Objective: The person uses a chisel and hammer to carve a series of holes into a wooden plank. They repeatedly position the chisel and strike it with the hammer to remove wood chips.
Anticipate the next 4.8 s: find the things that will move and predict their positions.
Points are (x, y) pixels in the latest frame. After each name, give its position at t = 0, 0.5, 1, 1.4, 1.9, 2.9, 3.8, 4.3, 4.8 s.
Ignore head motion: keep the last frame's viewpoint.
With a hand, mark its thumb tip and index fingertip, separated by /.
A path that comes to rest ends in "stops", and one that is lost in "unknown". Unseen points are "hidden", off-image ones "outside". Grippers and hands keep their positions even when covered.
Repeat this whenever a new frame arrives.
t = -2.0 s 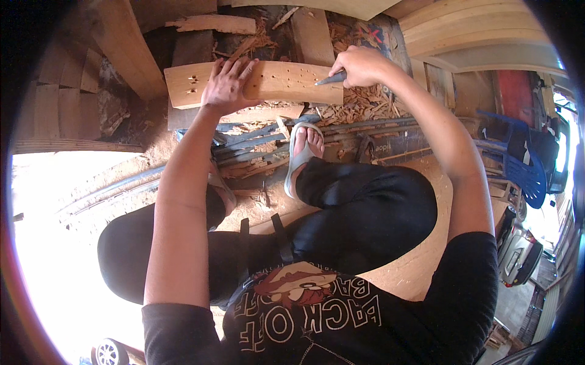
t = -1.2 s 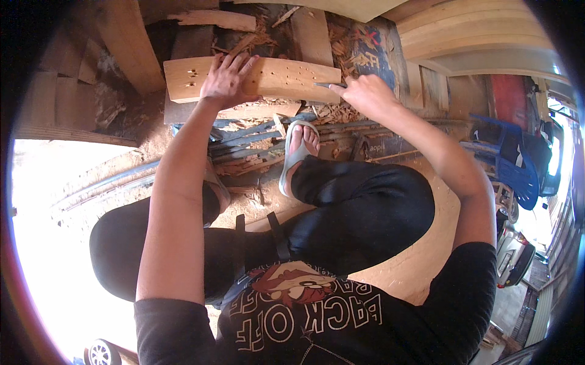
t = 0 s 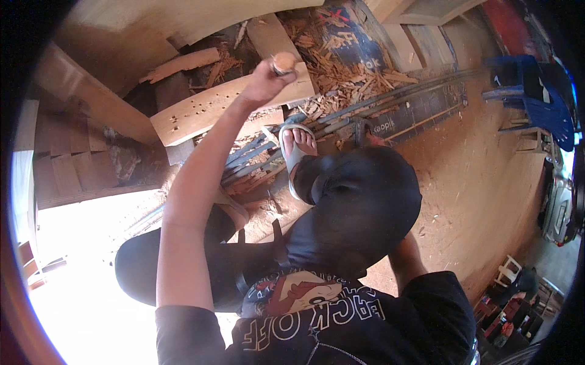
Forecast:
claw hammer: (360, 133) (358, 133) (361, 130) (367, 114) (357, 73) (361, 65) (330, 69) stops
left hand: (299, 72)/(295, 71) (294, 73)/(289, 74) (296, 70)/(289, 69) (298, 69)/(292, 67) (296, 70)/(293, 67) (302, 68)/(299, 65) (300, 70)/(300, 64) (300, 70)/(299, 64) (301, 70)/(302, 60)
right hand: (367, 147)/(371, 140) (356, 183)/(357, 179) (352, 179)/(353, 176) (353, 162)/(351, 158) (364, 121)/(363, 109) (366, 106)/(368, 99) (361, 85)/(366, 95) (359, 88)/(369, 107) (361, 83)/(370, 103)

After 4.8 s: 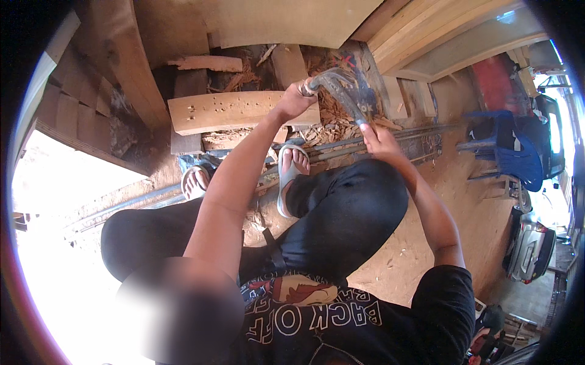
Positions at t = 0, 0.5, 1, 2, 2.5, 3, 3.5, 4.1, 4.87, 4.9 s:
claw hammer: (348, 102) (349, 98) (353, 102) (357, 91) (367, 91) (398, 90) (424, 89) (348, 151) stops
left hand: (316, 99)/(319, 91) (318, 98)/(320, 91) (319, 94)/(313, 92) (319, 93)/(314, 91) (318, 93)/(314, 90) (319, 92)/(314, 90) (318, 92)/(313, 90) (249, 99)/(243, 78) (228, 103)/(221, 94) (228, 103)/(222, 94)
right hand: (368, 118)/(369, 135) (369, 117)/(369, 133) (371, 119)/(372, 132) (375, 111)/(373, 129) (381, 111)/(374, 128) (395, 114)/(381, 129) (416, 113)/(396, 123) (355, 180)/(361, 181) (316, 91)/(328, 68) (307, 94)/(319, 67)

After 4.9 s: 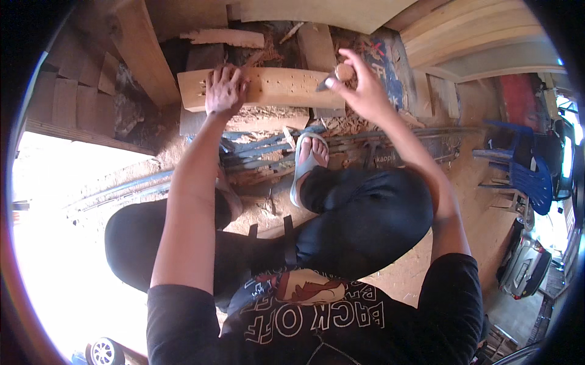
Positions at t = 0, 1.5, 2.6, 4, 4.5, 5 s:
wooden-handled chisel: (337, 77) (341, 71) (332, 71) (333, 66) (311, 61) (318, 62)
claw hammer: (370, 153) hidden hidden hidden (369, 150) (360, 164)
left hand: (246, 80)/(239, 70) (245, 80)/(239, 68) (246, 80)/(241, 66) (331, 91)/(325, 63) (329, 68)/(324, 66) (334, 67)/(327, 68)
right hand: (338, 81)/(354, 53) (318, 63)/(328, 65) (314, 76)/(324, 74) (316, 60)/(325, 55) (361, 154)/(368, 150) (352, 182)/(362, 176)

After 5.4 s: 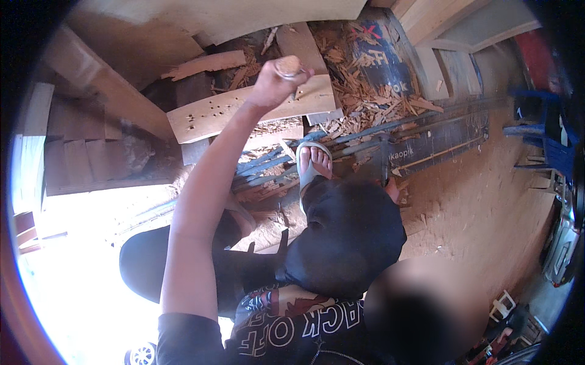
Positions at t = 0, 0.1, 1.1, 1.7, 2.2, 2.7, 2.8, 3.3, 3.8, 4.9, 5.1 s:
wooden-handled chisel: (290, 71) (294, 71) (307, 73) (310, 75) (311, 75) (312, 74) (312, 73) (317, 71) (318, 72) (308, 80) (313, 79)
claw hammer: (386, 160) (390, 154) (367, 92) (375, 86) (405, 71) (405, 70) (366, 97) (365, 92) (380, 93) (383, 156) (383, 156)
left hand: (310, 76)/(304, 77) (313, 78)/(306, 80) (321, 79)/(316, 76) (324, 81)/(318, 79) (323, 81)/(316, 82) (325, 81)/(318, 80) (325, 80)/(318, 80) (327, 77)/(321, 77) (331, 80)/(324, 78) (205, 95)/(199, 88) (210, 101)/(205, 92)
right hand: (376, 181)/(383, 181) (381, 177)/(387, 179) (371, 133)/(382, 122) (385, 130)/(391, 124) (393, 128)/(395, 117) (397, 122)/(397, 112) (394, 135)/(394, 122) (394, 130)/(394, 122) (392, 137)/(394, 127) (330, 116)/(359, 88) (283, 87)/(310, 58)

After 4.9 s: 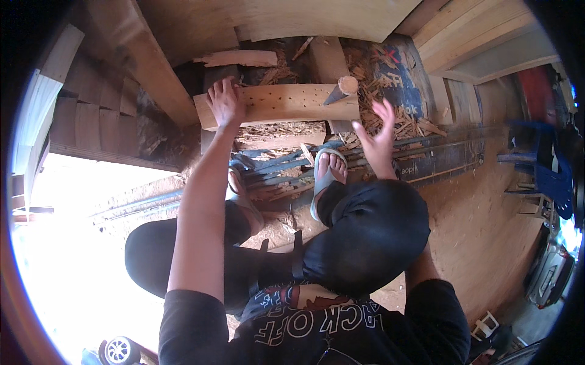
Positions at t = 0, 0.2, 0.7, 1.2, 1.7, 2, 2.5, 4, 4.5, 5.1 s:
wooden-handled chisel: (341, 90) (345, 91) (347, 87) (347, 91) (353, 96) (343, 97) (359, 86) (348, 85) (362, 87) (420, 225)
left hand: (235, 87)/(230, 79) (238, 94)/(234, 85) (243, 97)/(241, 86) (243, 95)/(239, 88) (243, 98)/(238, 88) (243, 96)/(240, 87) (244, 96)/(241, 87) (244, 93)/(241, 87) (243, 94)/(240, 87) (252, 103)/(242, 82)
right hand: (355, 127)/(384, 105) (321, 93)/(348, 71) (324, 96)/(335, 93) (325, 83)/(338, 84) (339, 88)/(350, 85) (324, 91)/(334, 87) (346, 74)/(356, 78) (331, 77)/(340, 80) (343, 80)/(351, 84) (423, 212)/(422, 218)

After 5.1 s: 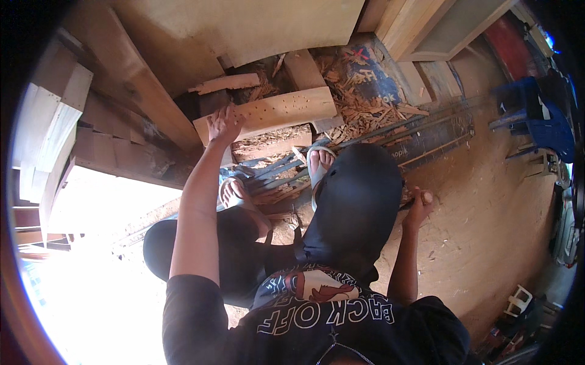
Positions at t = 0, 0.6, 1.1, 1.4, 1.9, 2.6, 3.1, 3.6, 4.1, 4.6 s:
wooden-handled chisel: (418, 200) (444, 124) hidden hidden hidden (314, 85) (317, 77) (317, 78) (320, 79) (312, 77)
left hand: (243, 119)/(232, 104) (210, 96)/(204, 93) (164, 133)/(164, 126) (158, 140)/(156, 135) (169, 138)/(167, 132) (168, 149)/(165, 144) (169, 147)/(165, 141) (168, 148)/(165, 142) (169, 148)/(165, 141) (169, 149)/(165, 145)
right hand: (417, 186)/(418, 192) (448, 103)/(449, 108) (307, 38)/(313, 35) (292, 63)/(300, 55) (304, 72)/(308, 65) (313, 77)/(320, 66) (316, 74)/(319, 63) (315, 72)/(318, 62) (315, 71)/(319, 60) (305, 71)/(309, 59)

